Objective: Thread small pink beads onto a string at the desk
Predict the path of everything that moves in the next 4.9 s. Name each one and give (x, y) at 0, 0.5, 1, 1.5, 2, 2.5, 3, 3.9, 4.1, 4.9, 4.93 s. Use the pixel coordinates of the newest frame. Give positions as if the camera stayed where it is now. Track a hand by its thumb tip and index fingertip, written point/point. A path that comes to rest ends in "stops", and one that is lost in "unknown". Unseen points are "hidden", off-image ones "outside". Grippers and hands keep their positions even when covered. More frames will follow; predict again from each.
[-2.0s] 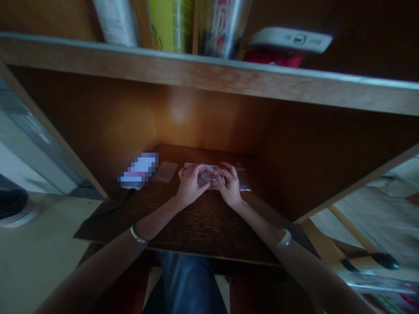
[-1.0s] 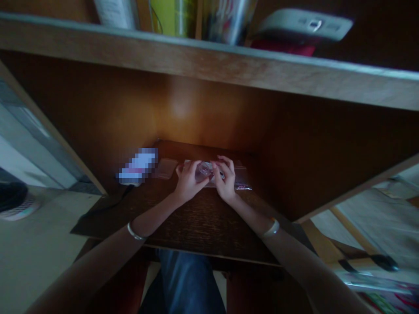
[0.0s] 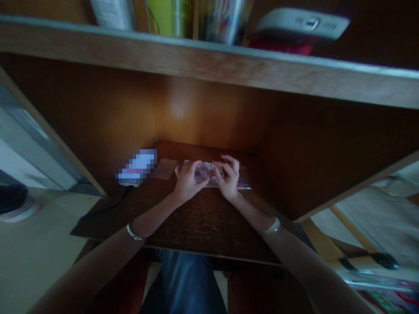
right hand: (216, 166)/(213, 163) (214, 172)/(213, 162) (212, 174)/(211, 173) (214, 168)/(213, 170) (212, 168)/(209, 167) (214, 173)/(212, 173) (215, 171)/(214, 172) (213, 169)/(212, 161) (210, 174)/(205, 166) stops

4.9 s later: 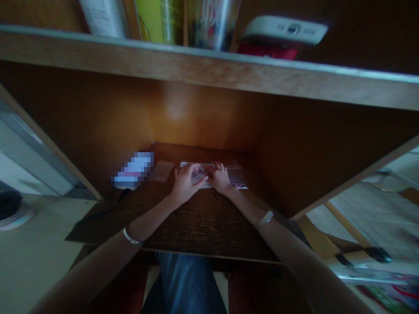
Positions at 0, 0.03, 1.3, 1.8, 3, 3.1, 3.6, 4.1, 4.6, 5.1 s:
left hand: (205, 177)/(201, 167) (205, 177)/(201, 167) (199, 177)/(198, 166) (198, 169)/(195, 165) (194, 166)/(193, 168) (194, 166)/(193, 168) (193, 166)/(192, 167) (197, 168)/(197, 168) (198, 169)/(197, 169) (200, 170)/(199, 170)

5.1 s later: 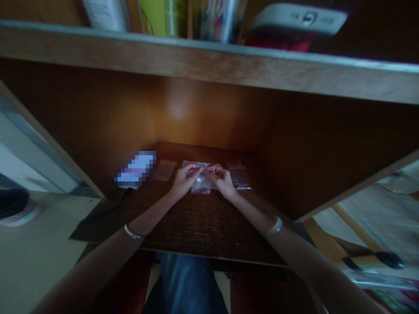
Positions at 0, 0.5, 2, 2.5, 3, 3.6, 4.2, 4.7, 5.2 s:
clear zip bag with pink beads: (203, 181) (202, 182) (203, 181) (203, 181) (221, 184) (238, 177) (241, 181) stops
small clear zip bag: (165, 170) (165, 170) (165, 170) (165, 170) (165, 170) (165, 170) (165, 170) (159, 172) (186, 159)
left hand: (203, 170)/(202, 169) (202, 170)/(203, 171) (202, 169)/(202, 168) (201, 168)/(203, 170) (219, 179)/(219, 169) (225, 179)/(227, 168) (179, 163)/(177, 159) (172, 165)/(171, 167) (192, 158)/(195, 151)
right hand: (206, 170)/(205, 171) (205, 171)/(205, 172) (206, 169)/(204, 170) (207, 168)/(203, 169) (223, 176)/(220, 173) (243, 173)/(243, 161) (201, 175)/(196, 172) (193, 180)/(187, 179) (203, 165)/(201, 160)

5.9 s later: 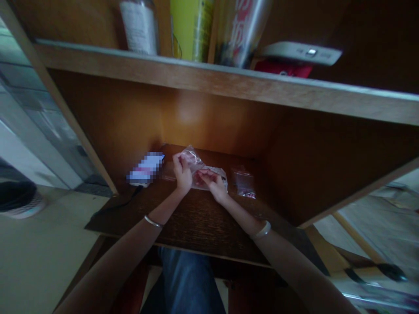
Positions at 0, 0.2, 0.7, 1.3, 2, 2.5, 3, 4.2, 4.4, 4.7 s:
small clear zip bag: (201, 160) (202, 160) (217, 155) (221, 163) (216, 165) (212, 162) (210, 159) (206, 169) (207, 169) (208, 172)
right hand: (200, 172)/(197, 174) (204, 169)/(202, 174) (215, 166)/(214, 172) (215, 167)/(212, 170) (212, 169)/(209, 170) (211, 170)/(210, 171) (214, 169)/(212, 164) (218, 170)/(214, 167) (220, 182)/(217, 179) (219, 178)/(217, 177)

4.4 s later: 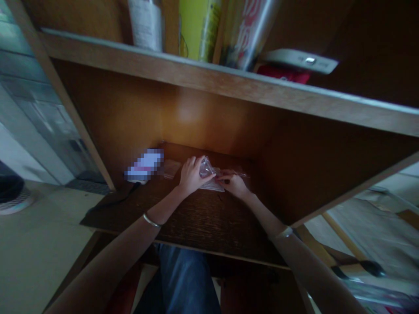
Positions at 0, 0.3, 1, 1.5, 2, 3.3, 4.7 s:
small clear zip bag: (206, 167) (207, 170) (203, 165) (199, 162) (200, 163) (203, 167) (198, 163)
left hand: (214, 174)/(205, 157) (213, 176)/(208, 160) (209, 169)/(201, 154) (202, 165)/(197, 151) (204, 169)/(200, 154) (208, 171)/(204, 158) (207, 164)/(202, 157)
right hand: (218, 181)/(215, 179) (217, 178)/(215, 176) (214, 174)/(217, 176) (215, 170)/(215, 170) (215, 172)/(215, 172) (215, 168)/(214, 169) (208, 152)/(208, 153)

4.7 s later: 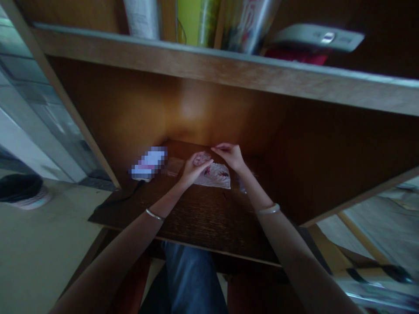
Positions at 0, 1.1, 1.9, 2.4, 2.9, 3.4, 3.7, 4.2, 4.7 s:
small clear zip bag: (202, 160) (210, 167) (211, 171) (210, 169) (210, 169) (211, 170) (212, 170) (213, 171) (217, 171)
left hand: (211, 161)/(206, 154) (216, 170)/(212, 156) (208, 159)/(205, 158) (206, 158)/(203, 160) (205, 158)/(203, 161) (209, 160)/(208, 160) (209, 160)/(208, 160) (210, 162)/(209, 163) (213, 161)/(215, 163)
right hand: (212, 149)/(212, 150) (225, 168)/(221, 165) (219, 165)/(216, 165) (218, 164)/(214, 158) (218, 162)/(219, 164) (215, 163)/(215, 164) (213, 163)/(213, 165) (210, 165)/(210, 168) (213, 163)/(219, 169)

